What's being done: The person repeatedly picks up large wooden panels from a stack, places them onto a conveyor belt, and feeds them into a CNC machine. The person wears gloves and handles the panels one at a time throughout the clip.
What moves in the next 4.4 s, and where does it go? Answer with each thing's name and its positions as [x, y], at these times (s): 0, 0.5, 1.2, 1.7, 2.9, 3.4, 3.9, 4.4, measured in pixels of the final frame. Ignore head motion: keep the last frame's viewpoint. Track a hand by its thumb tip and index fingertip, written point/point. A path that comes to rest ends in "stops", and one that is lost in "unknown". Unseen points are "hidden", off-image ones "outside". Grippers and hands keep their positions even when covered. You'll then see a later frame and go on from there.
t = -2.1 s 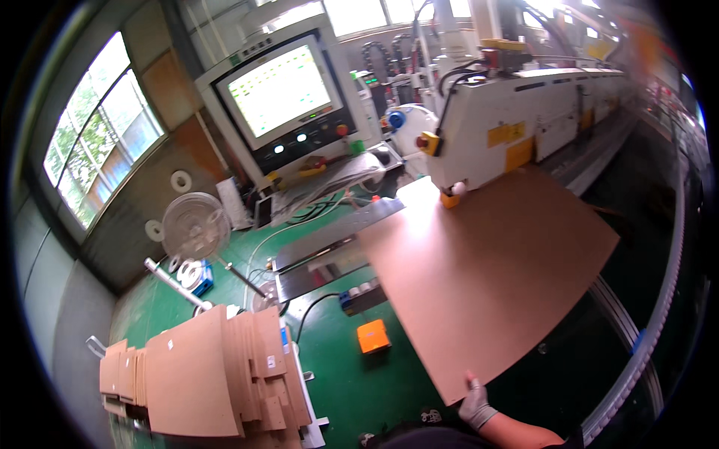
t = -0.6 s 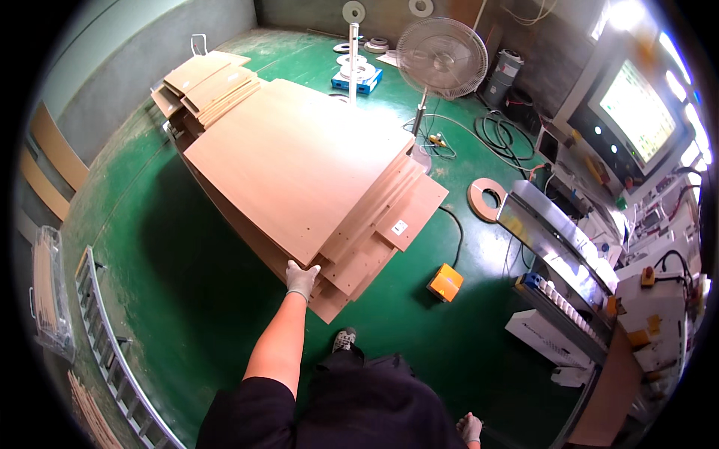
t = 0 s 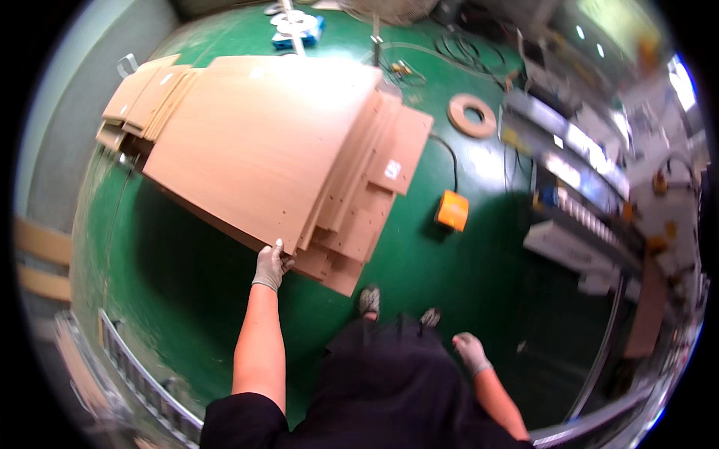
large wooden panel with white label: [261, 140] [312, 179] [335, 194] [398, 212] [620, 266] [630, 281] [624, 294] [642, 319]
left hand: [279, 238]/[283, 244] [332, 304]/[341, 307] [217, 269]/[228, 260] [235, 244]/[219, 246] [330, 230]/[322, 230] [443, 258]/[431, 260] [454, 278]/[443, 284] [465, 277]/[470, 293]
right hand: [455, 339]/[455, 339] [396, 292]/[393, 290] [446, 247]/[436, 249] [533, 296]/[523, 294] [562, 353]/[560, 342] [549, 335]/[547, 325] [577, 341]/[578, 332] [534, 326]/[529, 318]

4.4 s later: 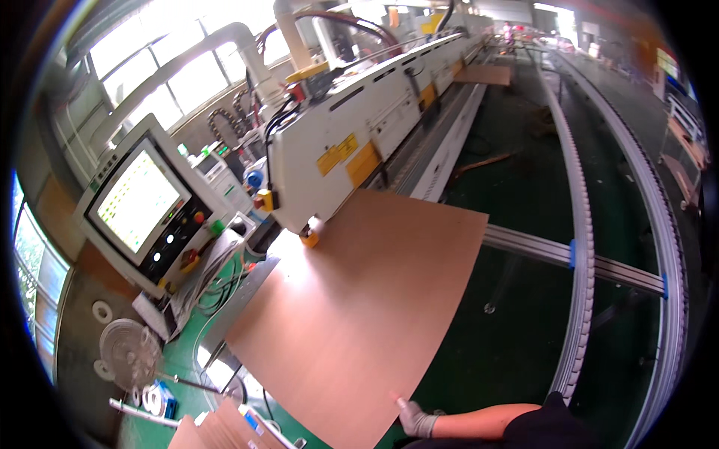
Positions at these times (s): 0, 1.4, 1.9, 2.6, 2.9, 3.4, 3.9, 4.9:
large wooden panel with white label: [359, 309] [482, 79] stops
large plain wooden panel: [191, 438] [191, 438] outside outside outside outside outside outside
left hand: outside/[341, 446] outside outside outside outside outside outside outside
right hand: [394, 396]/[390, 394] [383, 437]/[390, 431] [429, 405]/[434, 408] [413, 425]/[418, 426] [400, 439]/[405, 439] outside outside [374, 418]/[388, 419]

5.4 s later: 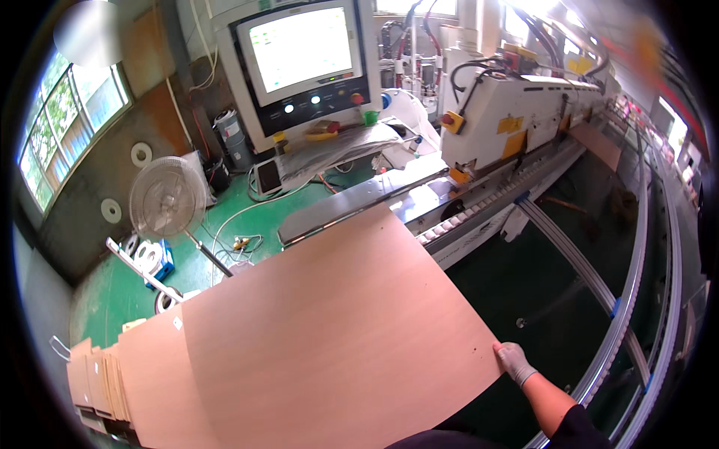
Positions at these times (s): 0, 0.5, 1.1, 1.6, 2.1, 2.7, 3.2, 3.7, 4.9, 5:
large plain wooden panel: [331, 342] [421, 305] [469, 279] [529, 256] [538, 245] [565, 224] [571, 217] [550, 217] stops
large wooden panel with white label: [157, 376] [157, 376] [157, 376] [157, 376] [157, 376] [157, 376] [157, 376] [157, 376] [171, 415] [177, 414]
left hand: outside [281, 413]/[287, 412] [350, 398]/[352, 402] [383, 389]/[384, 392] [422, 372]/[422, 377] [393, 403]/[395, 408] [384, 435]/[377, 434] [353, 422]/[359, 428] outside outside
right hand: [497, 344]/[498, 356] [491, 353]/[475, 348] [516, 322]/[501, 317] [550, 284]/[538, 276] [489, 340]/[477, 337] [527, 305]/[510, 304] [552, 287]/[539, 284] [441, 375]/[441, 382] [417, 385]/[420, 386] [400, 388]/[402, 387]

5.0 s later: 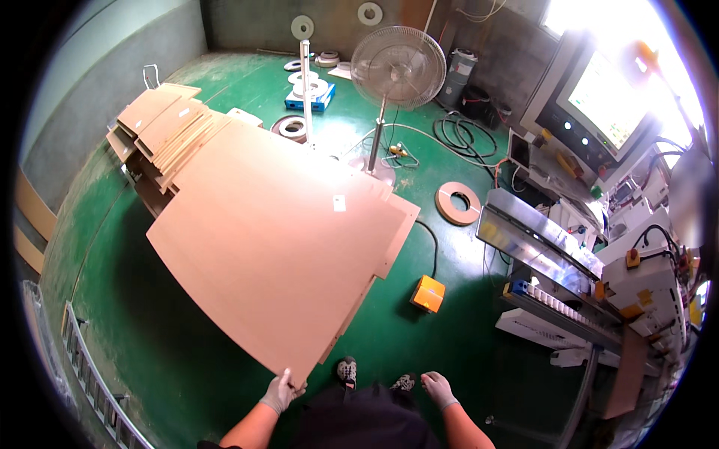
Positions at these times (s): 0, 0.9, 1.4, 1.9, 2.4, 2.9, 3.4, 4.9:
large wooden panel with white label: [275, 236] [336, 273] [394, 304] [457, 298] [524, 321] [586, 351] [595, 354] [605, 368]
left hand: [285, 367]/[296, 367] [264, 340]/[275, 332] [230, 316]/[219, 323] [229, 318]/[244, 313] [230, 323]/[249, 314] [356, 353]/[370, 350] [396, 374]/[402, 374] [365, 407]/[356, 406]
right hand: [423, 377]/[423, 377] [392, 340]/[383, 337] [484, 387]/[474, 380] [506, 396]/[495, 397] [510, 399]/[503, 407] [529, 425]/[526, 413] [543, 418]/[539, 405] [536, 414]/[535, 403]

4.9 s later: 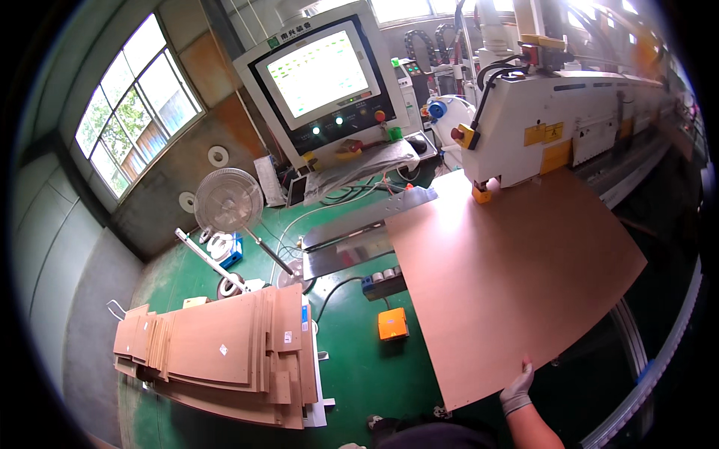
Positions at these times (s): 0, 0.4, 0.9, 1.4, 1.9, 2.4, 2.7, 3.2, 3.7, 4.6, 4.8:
large wooden panel with white label: [511, 275] [516, 271] [510, 239] [510, 239] [510, 239] hidden hidden hidden hidden hidden hidden
narrower wooden panel with white label: [210, 342] [210, 342] [210, 342] [210, 342] [210, 342] [210, 342] [210, 342] [210, 342] [210, 342] [192, 334] [192, 336]
left hand: [366, 447]/outside [373, 414]/[373, 414] [327, 436]/[326, 439] [259, 394]/[260, 399] [259, 389]/[265, 400] [264, 389]/[267, 401] [257, 387]/[262, 399] [250, 386]/[257, 398] [248, 383]/[230, 392] [223, 386]/[231, 393] [222, 390]/[229, 394]
right hand: [528, 357]/[516, 349] [536, 356]/[522, 356] [551, 337]/[537, 337] [354, 275]/[362, 272] [359, 280]/[374, 284] [368, 279]/[379, 283] [367, 280]/[378, 284] [365, 282]/[376, 285] [362, 285]/[373, 289] [368, 284]/[377, 287] [362, 285]/[373, 286]

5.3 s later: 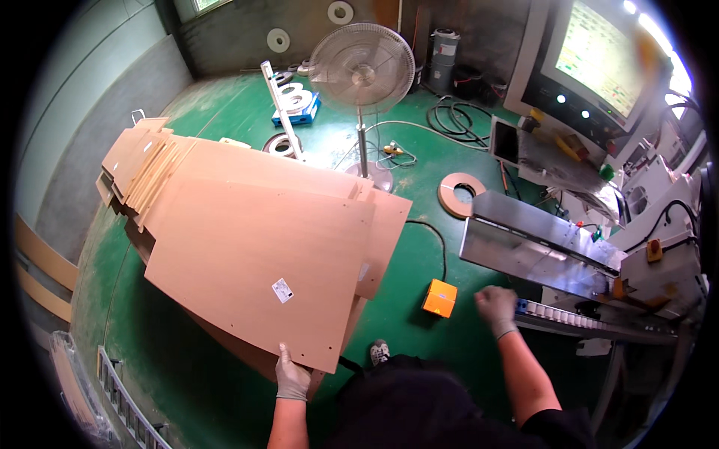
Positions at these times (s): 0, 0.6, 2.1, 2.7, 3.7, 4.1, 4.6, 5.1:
narrower wooden panel with white label: [258, 264] [341, 284] [559, 316] [592, 329] [621, 335] [633, 337] [633, 337] hidden
long wooden panel with white label: [213, 166] [213, 166] [213, 166] [213, 166] [213, 166] [213, 166] [241, 226] [237, 227]
left hand: [280, 344]/[294, 335] [328, 365]/[347, 353] [439, 384]/[433, 384] [528, 408]/[520, 403] [363, 375]/[356, 381] [341, 358]/[344, 362] [277, 338]/[283, 340] [274, 330]/[278, 340]
right hand: [476, 297]/[482, 298] [423, 370]/[412, 362] [579, 380]/[573, 368] [600, 381]/[598, 369] [581, 382]/[576, 368] [585, 377]/[579, 372] [437, 373]/[438, 369] [454, 349]/[448, 354]

